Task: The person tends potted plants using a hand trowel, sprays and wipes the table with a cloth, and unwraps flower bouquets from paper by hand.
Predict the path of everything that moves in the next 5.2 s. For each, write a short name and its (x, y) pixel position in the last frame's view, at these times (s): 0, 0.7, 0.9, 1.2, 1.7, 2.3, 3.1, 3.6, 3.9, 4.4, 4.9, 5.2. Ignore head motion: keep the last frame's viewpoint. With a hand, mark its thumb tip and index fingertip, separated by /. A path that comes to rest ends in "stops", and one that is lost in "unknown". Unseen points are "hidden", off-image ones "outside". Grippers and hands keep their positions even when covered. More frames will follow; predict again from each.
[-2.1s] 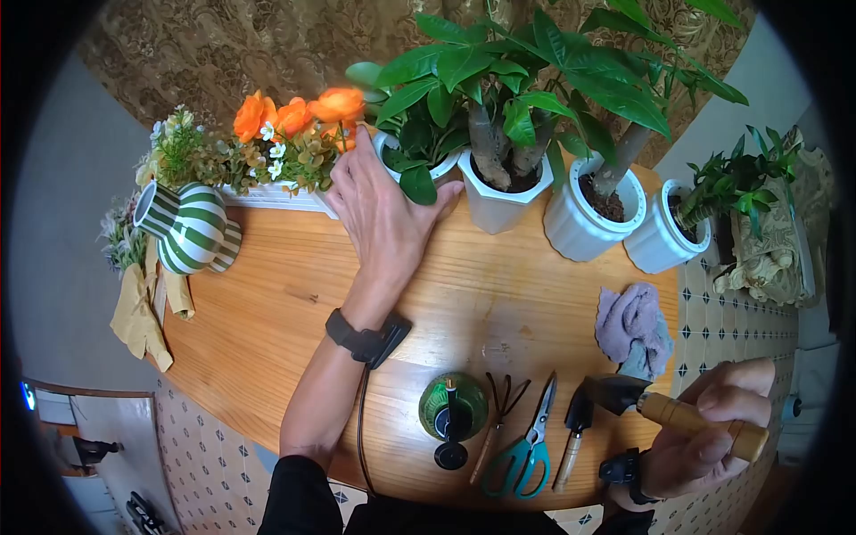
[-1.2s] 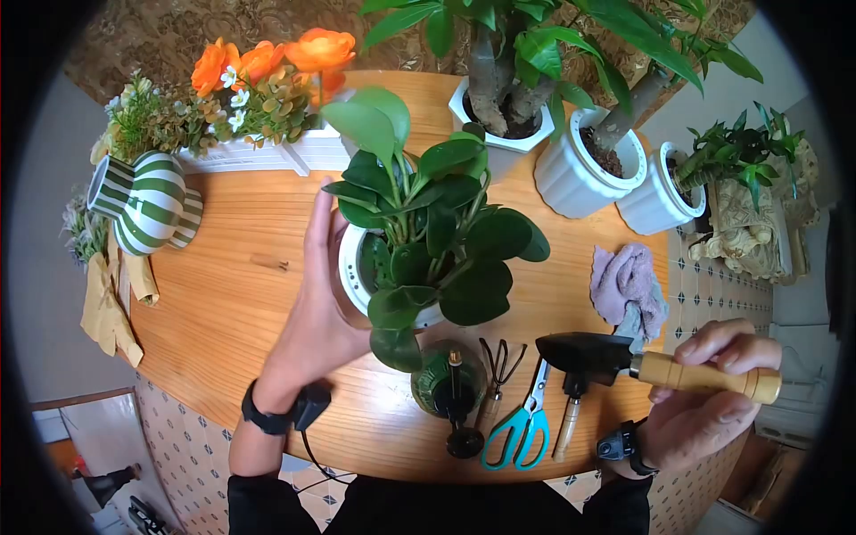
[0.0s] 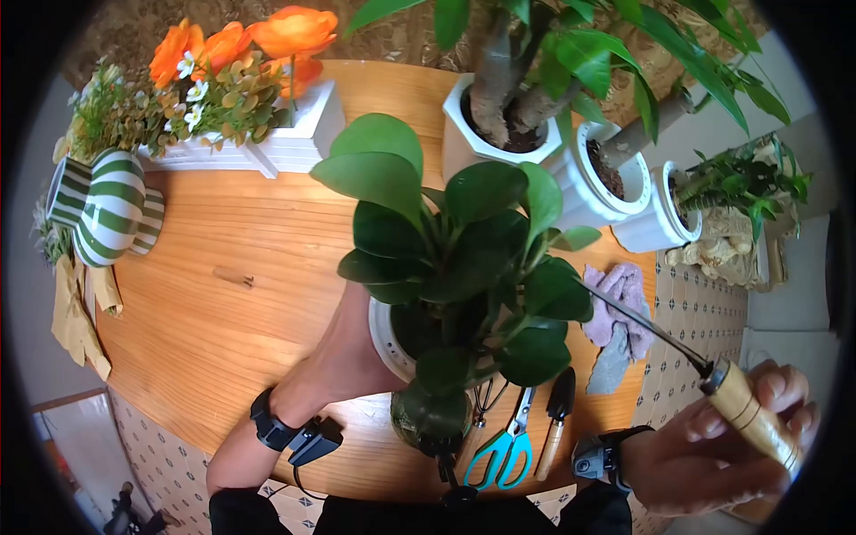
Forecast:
hand trowel with wooden handle: (712, 377) (653, 357) (610, 306) (694, 286) (612, 357) (494, 339) (542, 364) (499, 350) (473, 348) (447, 412) (409, 398) (652, 401)
round-leaved plant in white-rimmed pot: (448, 294) (449, 288) (450, 292) (456, 288) (455, 290) (456, 294) (457, 295) (461, 299) (464, 292) (461, 281) (461, 283) (451, 287)
left hand: (446, 369)/(407, 238) (446, 382)/(428, 251) (447, 380)/(442, 259) (441, 382)/(439, 262) (438, 383)/(425, 254) (442, 390)/(435, 273) (440, 384)/(437, 268) (440, 380)/(436, 266) (440, 378)/(434, 265) (436, 368)/(407, 243) (433, 364)/(408, 237) (433, 383)/(429, 258)

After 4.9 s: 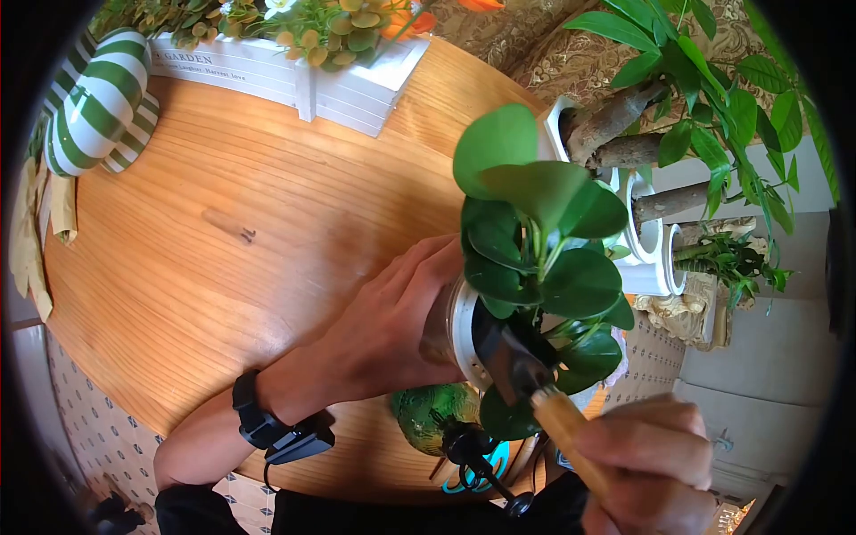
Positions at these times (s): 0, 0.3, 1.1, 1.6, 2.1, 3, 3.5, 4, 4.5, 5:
hand trowel with wooden handle: (554, 412) (685, 413) (661, 400) (616, 349) (649, 408) (599, 394) (623, 406) (617, 384) (689, 436) (684, 448)
round-leaved plant in white-rimmed pot: (519, 294) (507, 296) (481, 280) (476, 284) (475, 284) (478, 292) (482, 294) (478, 291) (489, 273) (491, 275)
left hand: (461, 368)/(482, 236) (468, 389)/(484, 260) (411, 372)/(428, 294) (398, 372)/(405, 291) (388, 361)/(397, 290) (482, 276)/(504, 240) (544, 293)/(588, 285) (491, 323)/(476, 256) (460, 364)/(475, 296) (473, 363)/(487, 290)
right hand: (555, 516)/(625, 471) (730, 519)/(747, 449) (720, 520)/(743, 436) (609, 457)/(678, 374) outside/(740, 451) outside/(673, 408) outside/(709, 429) outside/(697, 397) (648, 494)/(730, 426) (694, 479)/(695, 428)

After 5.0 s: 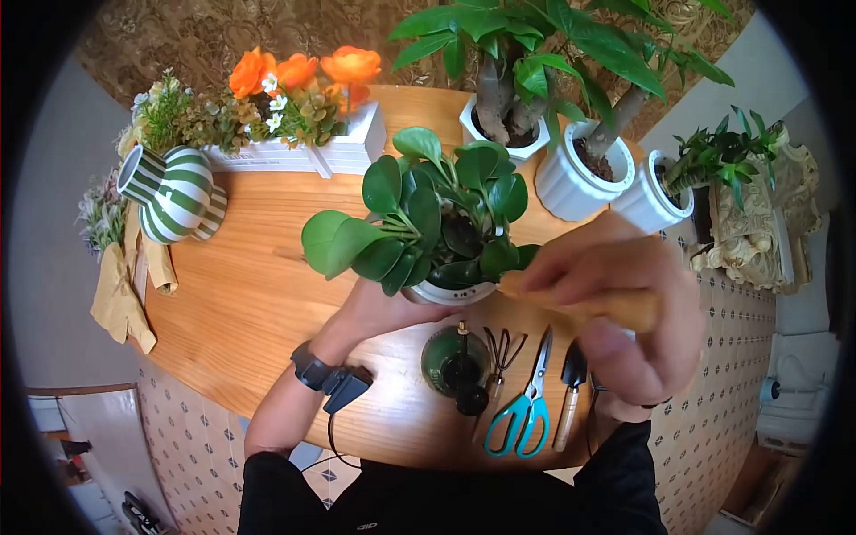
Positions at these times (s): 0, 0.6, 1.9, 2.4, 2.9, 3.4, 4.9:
hand trowel with wooden handle: (535, 290) (587, 264) (707, 253) (725, 250) (726, 256) (732, 278) (591, 261)
round-leaved plant in white-rimmed pot: (444, 234) (438, 229) (404, 133) (409, 121) stops
money tree in angular white pot: (506, 110) (506, 110) (506, 110) (506, 110) (506, 110) (506, 110) (506, 209)
left hand: (461, 308)/(456, 250) (452, 308)/(441, 249) (437, 199)/(368, 153) (428, 186)/(390, 180) (422, 178)/(396, 189) (526, 200)/(477, 134) (474, 277)/(467, 245)
right hand: (580, 332)/(561, 276) (703, 348)/(676, 272) (812, 312)/(794, 256) (827, 312)/(820, 247) (816, 287)/(807, 260) (812, 360)/(813, 283) (593, 307)/(603, 258)

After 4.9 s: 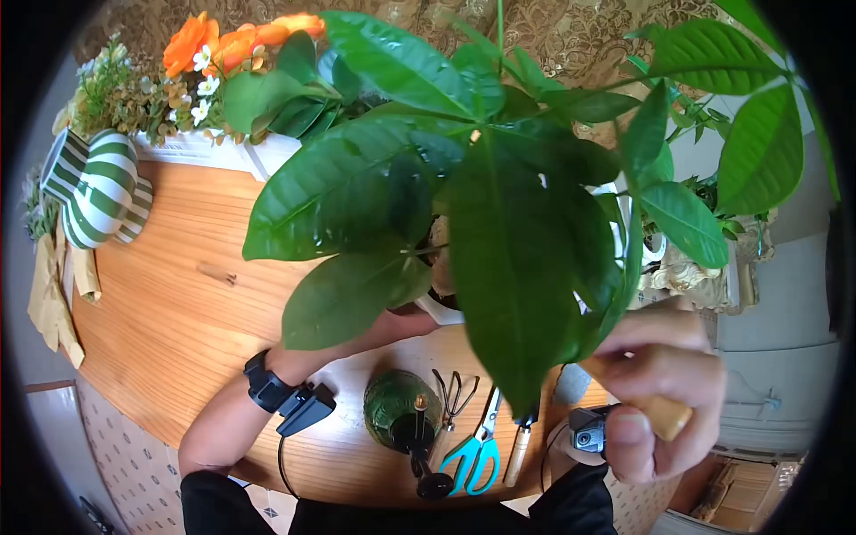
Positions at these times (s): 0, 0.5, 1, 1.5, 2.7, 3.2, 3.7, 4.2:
hand trowel with wooden handle: (609, 373) (635, 358) (639, 353) (652, 375) (593, 419) (503, 382) (595, 429) (572, 485)
money tree in angular white pot: (475, 247) (496, 258) (501, 258) (496, 257) (487, 265) (459, 254) (479, 270) (451, 272)
left hand: (427, 319)/(420, 280) (367, 344)/(377, 298) (357, 326)/(375, 284) (393, 286)/(403, 224) (431, 328)/(438, 248) (433, 331)/(412, 205) (424, 332)/(420, 206) (438, 339)/(428, 211)
right hand: (605, 431)/(622, 369) (606, 385)/(622, 314) (610, 382)/(627, 318) (656, 431)/(665, 366) (605, 519)/(664, 484) (523, 462)/(547, 414) outside/(661, 474) outside

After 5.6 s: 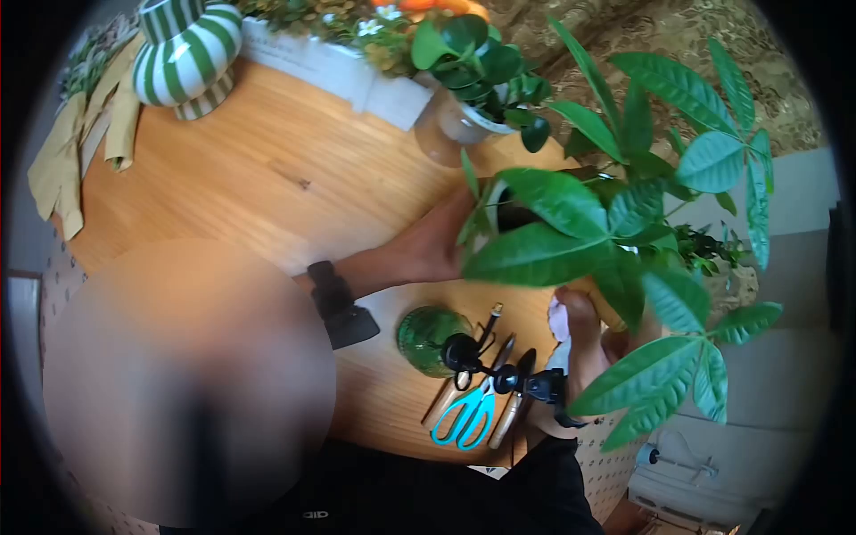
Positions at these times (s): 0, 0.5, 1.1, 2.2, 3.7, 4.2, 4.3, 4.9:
hand trowel with wooden handle: (615, 308) (621, 318) (634, 406) (599, 383) (590, 393) stops
money tree in angular white pot: (548, 221) (538, 226) (509, 263) (581, 179) (592, 173) (600, 172) (591, 165) (586, 161)
left hand: (496, 274)/(503, 195) (483, 257)/(490, 198) (506, 294)/(534, 250) (571, 215)/(585, 170) (577, 205)/(598, 164) (581, 210)/(602, 163) (565, 192)/(580, 148) (600, 286)/(607, 221)
right hand: (535, 308)/(576, 264) (570, 363)/(609, 321) (612, 450)/(647, 428) (594, 410)/(602, 402) (594, 428)/(595, 415) stops

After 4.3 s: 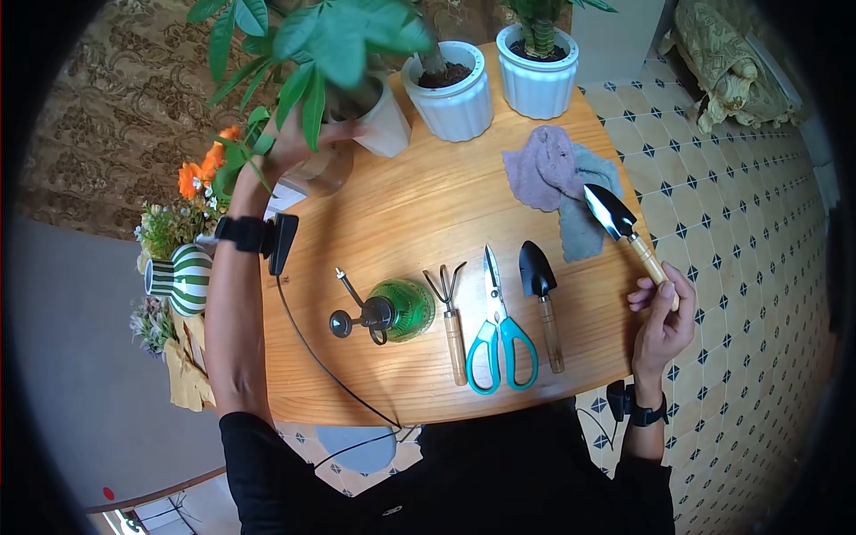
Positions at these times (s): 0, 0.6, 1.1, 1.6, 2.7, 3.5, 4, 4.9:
hand trowel with wooden handle: (634, 239) (633, 241) (635, 243) (633, 243) (653, 249) (648, 186) (493, 48) (403, 116)
money tree in angular white pot: (352, 91) (344, 96) (344, 96) (344, 96) (335, 112) (363, 97) stops
money tree in round ribbed white pot: (443, 72) (443, 72) (442, 74) (451, 71) (434, 113) (434, 113) (455, 122) (470, 118)
left hand: (355, 132)/(339, 92) (444, 150)/(398, 101) (458, 114)/(420, 69) (475, 92)/(422, 63) (339, 139)/(342, 131) (367, 155)/(358, 138) (456, 195)/(421, 108) (456, 186)/(447, 137)
right hand: (666, 285)/(663, 264) (665, 284)/(662, 264) (665, 286)/(664, 265) (664, 285)/(662, 266) (682, 284)/(687, 272) (726, 215)/(723, 184) (483, 43)/(488, 29) (411, 138)/(409, 92)

